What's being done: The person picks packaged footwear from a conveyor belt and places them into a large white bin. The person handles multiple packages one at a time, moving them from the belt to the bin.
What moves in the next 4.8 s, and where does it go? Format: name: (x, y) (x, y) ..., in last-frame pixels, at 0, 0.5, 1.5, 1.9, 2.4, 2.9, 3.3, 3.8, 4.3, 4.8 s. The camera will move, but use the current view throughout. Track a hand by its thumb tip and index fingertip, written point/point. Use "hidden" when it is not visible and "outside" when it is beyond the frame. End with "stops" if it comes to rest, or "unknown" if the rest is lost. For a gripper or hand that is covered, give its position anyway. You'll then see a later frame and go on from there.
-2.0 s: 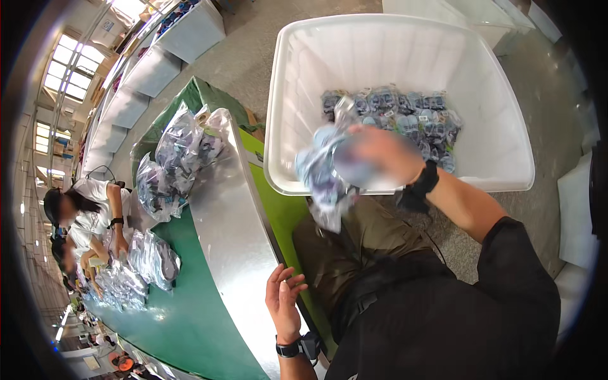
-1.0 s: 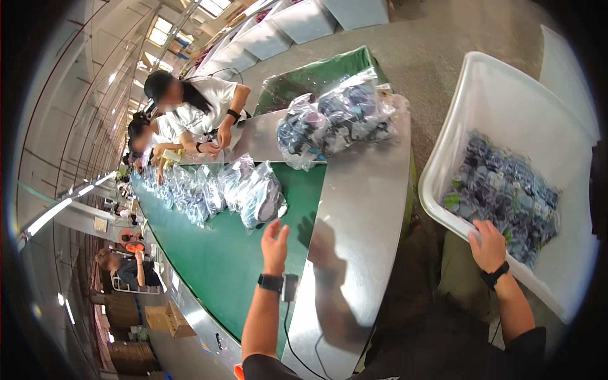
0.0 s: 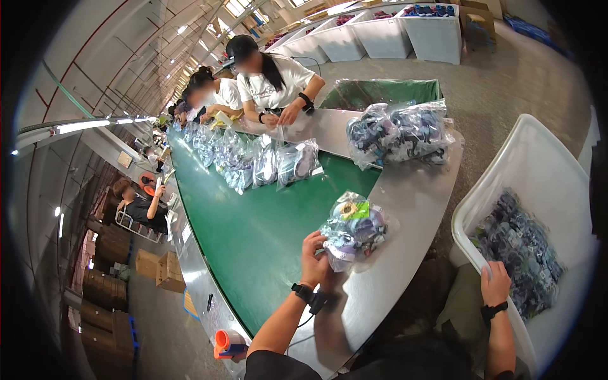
bagged pair of blue sandals: (353, 229) (346, 226) (471, 291) (531, 270) (530, 257) hidden hidden hidden hidden hidden
bagged pair of blue sandals: (298, 161) (298, 161) (298, 161) (298, 161) (298, 161) (298, 161) (298, 161) (298, 161) (321, 174) (320, 190)
left hand: (332, 252)/(321, 234) (333, 228)/(315, 224) (422, 296)/(420, 265) (373, 277)/(371, 264) (376, 280)/(374, 266) (375, 281)/(374, 272) (375, 276)/(375, 271) (351, 243)/(349, 237) (302, 182)/(302, 190) (320, 219)/(306, 209)
right hand: (486, 269)/(490, 265) (485, 269)/(489, 265) (481, 286)/(478, 267) (544, 269)/(542, 264) (540, 249)/(539, 249) (516, 265)/(514, 262) (491, 287)/(496, 283) (497, 288)/(502, 282) stops

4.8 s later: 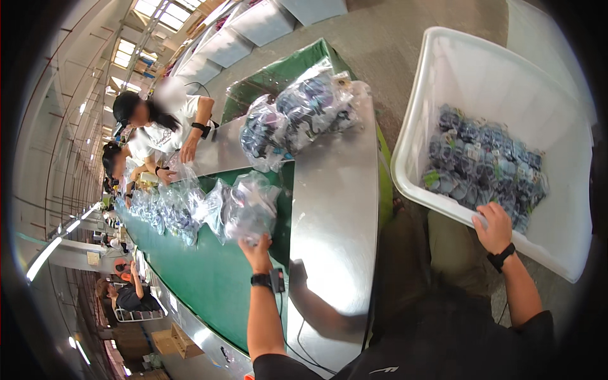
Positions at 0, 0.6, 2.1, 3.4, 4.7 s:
bagged pair of blue sandals: (251, 209) (300, 238) hidden hidden hidden
bagged pair of blue sandals: (217, 209) (217, 209) (217, 209) (248, 207) (347, 250)
left hand: (265, 235)/(249, 231) (281, 251)/(262, 242) (363, 273)/(356, 256) (241, 219)/(230, 221) (323, 278)/(306, 243)
right hand: (477, 219)/(482, 211) (476, 216)/(479, 208) (541, 234)/(546, 221) (509, 233)/(511, 227) (476, 242)/(477, 229)

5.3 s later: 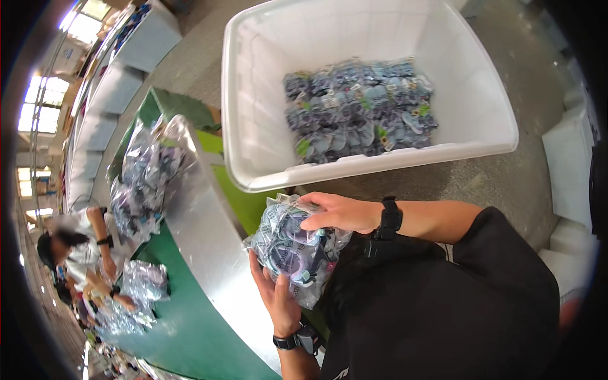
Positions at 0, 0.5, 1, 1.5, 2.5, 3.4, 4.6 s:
bagged pair of blue sandals: (295, 247) (377, 122) (403, 120) hidden hidden hidden hidden
bagged pair of blue sandals: (146, 281) (146, 281) (146, 281) (146, 281) (168, 258) (224, 307) (258, 271)
left hand: (283, 275)/(253, 249) (281, 268)/(271, 252) (274, 276)/(270, 262) (249, 288)/(242, 276) (181, 271)/(166, 278) (242, 318)/(221, 320) (264, 298)/(234, 282)
right hand: (303, 224)/(294, 209) (404, 105)/(393, 98) (407, 144)/(405, 130) (367, 162)/(365, 152) (373, 156)/(373, 147) (368, 152)/(369, 144) (286, 256)/(279, 236)

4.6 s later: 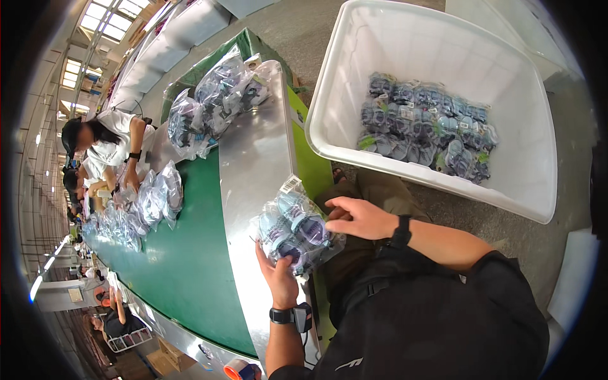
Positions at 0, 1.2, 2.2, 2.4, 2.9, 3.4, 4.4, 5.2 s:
bagged pair of blue sandals: (296, 231) (300, 230) (464, 158) hidden hidden hidden hidden hidden
bagged pair of blue sandals: (167, 193) (167, 193) (167, 193) (167, 193) (167, 193) (193, 186) (231, 218) (267, 222)
left hand: (288, 260)/(263, 233) (287, 257)/(265, 238) (282, 257)/(279, 242) (283, 256)/(281, 242) (280, 251)/(283, 237) (193, 209)/(187, 209) (217, 254)/(205, 251) (246, 248)/(232, 221)
right hand: (332, 227)/(329, 208) (318, 226)/(310, 202) (462, 146)/(465, 140) (426, 163)/(424, 159) (413, 161)/(414, 156) (419, 157)/(421, 157) (412, 159)/(415, 157) (386, 183)/(384, 176)

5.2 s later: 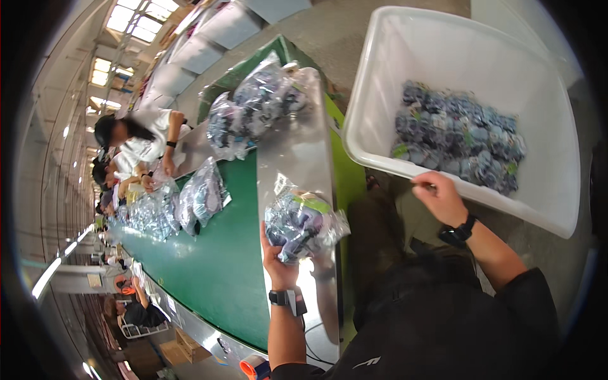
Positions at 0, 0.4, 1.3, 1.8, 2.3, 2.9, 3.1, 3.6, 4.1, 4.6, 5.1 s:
bagged pair of blue sandals: (300, 224) (355, 229) (391, 218) (453, 135) hidden hidden hidden hidden hidden hidden hidden
bagged pair of blue sandals: (206, 192) (206, 192) (206, 192) (206, 192) (206, 192) (231, 190) (234, 191) (239, 193) (281, 239) (286, 233) (363, 236)
left hand: (279, 247)/(267, 221) (319, 256)/(304, 218) (344, 251)/(325, 216) (307, 245)/(305, 227) (287, 243)/(290, 234) (217, 204)/(206, 207) (217, 198)/(210, 205) (238, 212)/(235, 218) (263, 261)/(241, 253) (275, 256)/(251, 247) (341, 256)/(320, 221)
right hand: (417, 191)/(416, 185) (376, 232)/(368, 208) (387, 213)/(380, 189) (468, 132)/(469, 122) (459, 170)/(460, 161) (445, 180)/(449, 175) (445, 179)/(449, 175) (443, 179)/(447, 175) (443, 178)/(446, 173) (442, 180)/(445, 172) (377, 220)/(371, 202)

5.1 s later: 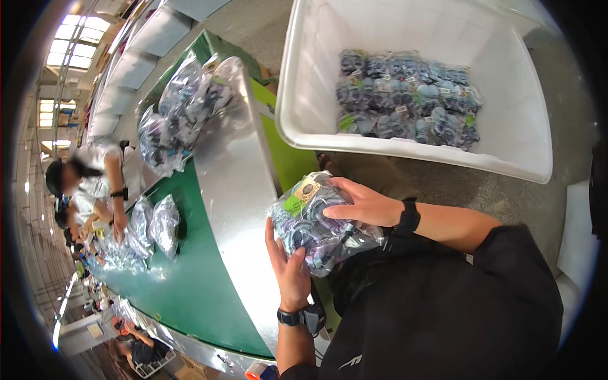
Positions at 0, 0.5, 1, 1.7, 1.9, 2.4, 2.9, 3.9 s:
bagged pair of blue sandals: (321, 223) (395, 107) (381, 113) hidden hidden hidden hidden hidden
bagged pair of blue sandals: (166, 225) (166, 225) (166, 225) (166, 225) (166, 225) (186, 218) (231, 233) (354, 181)
left hand: (299, 253)/(270, 219) (276, 248)/(267, 233) (272, 249)/(264, 238) (244, 238)/(238, 230) (195, 235)/(184, 233) (189, 235)/(188, 242) (222, 269)/(211, 264) (301, 238)/(290, 214)
right hand: (329, 207)/(320, 187) (412, 91)/(403, 83) (404, 109)/(412, 98) (400, 143)/(398, 135) (401, 141)/(400, 135) (399, 138)/(400, 133) (394, 139)/(395, 134) (376, 176)/(365, 146)

